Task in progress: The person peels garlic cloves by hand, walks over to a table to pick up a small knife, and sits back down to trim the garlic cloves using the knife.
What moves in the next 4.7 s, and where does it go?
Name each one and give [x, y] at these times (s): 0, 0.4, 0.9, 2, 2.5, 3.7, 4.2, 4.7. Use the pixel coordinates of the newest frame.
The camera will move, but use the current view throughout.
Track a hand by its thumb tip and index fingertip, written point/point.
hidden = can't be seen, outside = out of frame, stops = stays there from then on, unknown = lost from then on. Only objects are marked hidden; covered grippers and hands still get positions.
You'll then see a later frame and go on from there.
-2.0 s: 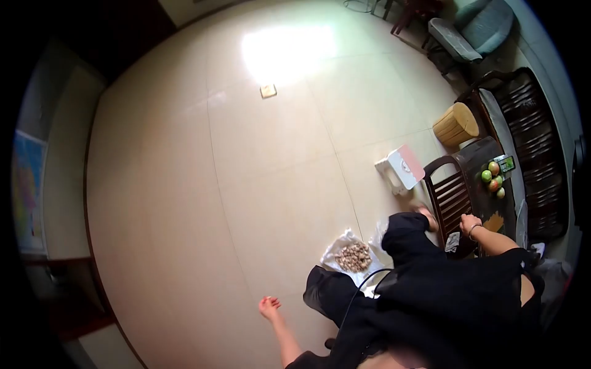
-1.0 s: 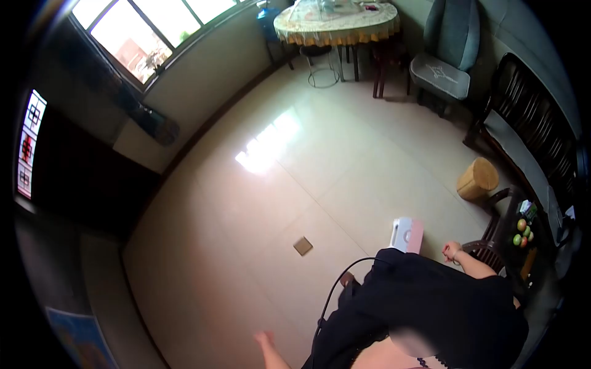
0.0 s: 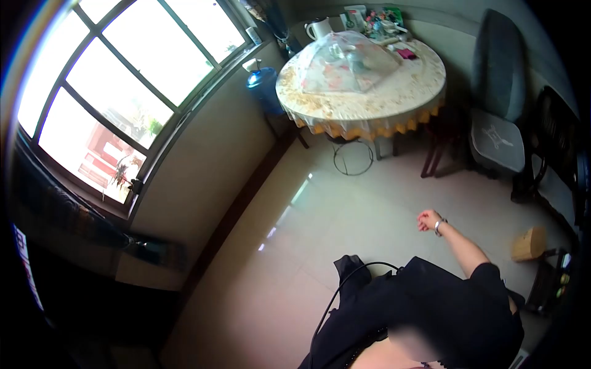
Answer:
pink and white sheathed knife: hidden hidden hidden [299, 65] [290, 85] [427, 199] [455, 185] [388, 99]
garlic clove: hidden hidden hidden [290, 55] [293, 68] [390, 141] hidden hidden

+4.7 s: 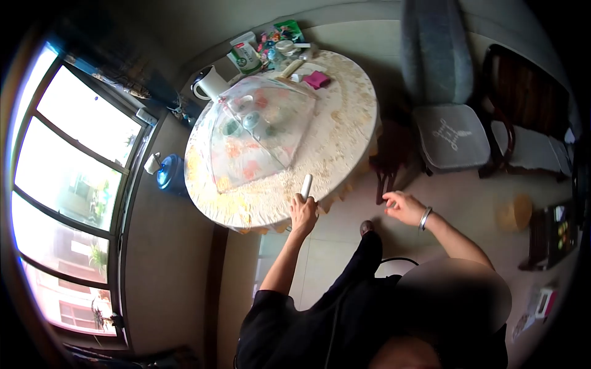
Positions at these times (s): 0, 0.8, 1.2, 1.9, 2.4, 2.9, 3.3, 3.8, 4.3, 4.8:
dark blue utility knife: hidden [266, 65] [266, 65] [262, 68] [275, 56] [464, 70] [530, 301] hidden hidden hidden
pink and white sheathed knife: [306, 189] [311, 163] [311, 163] [311, 163] [311, 163] hidden hidden hidden hidden hidden
left hand: [317, 204]/[314, 204] [321, 109]/[319, 107] [318, 112]/[316, 110] [320, 114]/[316, 111] [318, 113]/[315, 109] [326, 97]/[323, 97] [425, 139]/[425, 142] [482, 193]/[481, 191] [546, 188]/[544, 191] unknown
right hand: [388, 211]/[387, 198] [301, 65]/[298, 65] [272, 70]/[270, 68] [264, 71]/[265, 70] [278, 55]/[275, 55] [467, 82]/[463, 73] [525, 302]/[523, 302] unknown

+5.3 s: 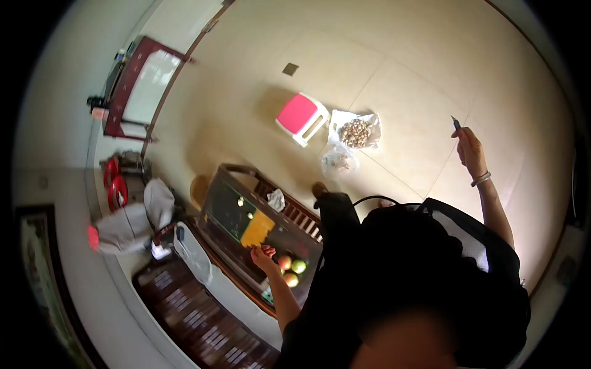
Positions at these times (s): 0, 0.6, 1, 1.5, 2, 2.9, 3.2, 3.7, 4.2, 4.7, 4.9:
dark blue utility knife: [457, 125] [370, 190] hidden hidden hidden hidden hidden [351, 166] [324, 163] stops
left hand: [257, 246]/[260, 245] [266, 129]/[266, 133] [284, 147]/[279, 144] [271, 122]/[268, 121] [277, 105]/[274, 106] [365, 98]/[359, 98] [360, 120]/[356, 120] [352, 140]/[350, 141] [340, 144]/[343, 144] [347, 143]/[352, 144] [351, 142]/[356, 143]
right hand: [462, 134]/[455, 140] [360, 190]/[367, 196] [302, 202]/[310, 208] [258, 186]/[262, 191] [255, 186]/[256, 189] [284, 115]/[283, 119] [327, 148]/[324, 152] [351, 162]/[348, 163] [324, 158]/[324, 159] [324, 151]/[324, 153] [325, 156]/[324, 157]

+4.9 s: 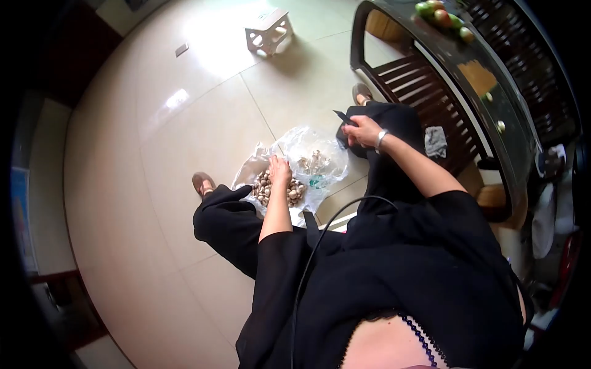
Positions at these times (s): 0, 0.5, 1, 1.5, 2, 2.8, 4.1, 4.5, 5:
dark blue utility knife: [346, 119] [324, 129] [332, 141] [331, 139] [329, 138] hidden hidden [325, 142] [326, 142]
left hand: [287, 164]/[281, 162] [294, 152]/[289, 152] [312, 145]/[315, 144] [316, 145]/[316, 142] [313, 140]/[312, 137] [312, 146]/[311, 143] stops
right hand: [343, 129]/[346, 134] [326, 133]/[329, 137] [338, 147]/[335, 141] [338, 143]/[335, 137] [336, 141]/[334, 136] unknown

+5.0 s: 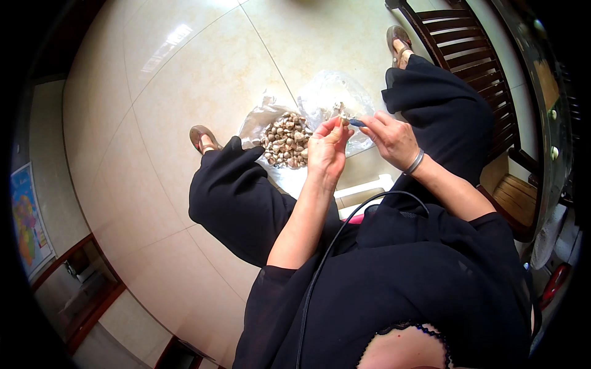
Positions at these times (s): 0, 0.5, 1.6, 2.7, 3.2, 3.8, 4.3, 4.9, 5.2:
dark blue utility knife: [358, 123] [358, 124] [357, 120] [350, 113] [353, 115] [373, 108] [363, 103] [356, 118] [355, 117]
right hand: [367, 130]/[366, 121] [370, 130]/[366, 120] [368, 127]/[364, 117] [369, 131]/[351, 109] [363, 128]/[352, 105] [371, 114]/[361, 108] [371, 116]/[365, 122] [367, 127]/[358, 112] [366, 127]/[358, 111]

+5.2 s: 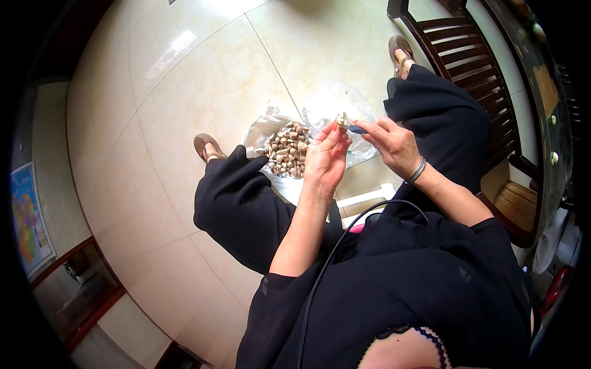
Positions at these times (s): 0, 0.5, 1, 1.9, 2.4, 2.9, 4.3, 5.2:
dark blue utility knife: [357, 129] [357, 129] [358, 130] [364, 120] [384, 117] [490, 72] [394, 90] hidden
garlic clove: [341, 125] [341, 125] [341, 127] [344, 126] [365, 127] hidden [554, 160] hidden
left hand: [333, 129]/[336, 121] [333, 130]/[335, 121] [334, 131]/[335, 122] [338, 130]/[338, 124] [352, 133]/[355, 125] [341, 137]/[342, 128] [282, 164]/[280, 163] [299, 128]/[298, 130]
right hand: [369, 139]/[361, 123] [372, 136]/[362, 122] [373, 137]/[362, 123] [377, 128]/[369, 116] [367, 135]/[367, 118] [480, 79]/[479, 72] [391, 101]/[395, 105] unknown

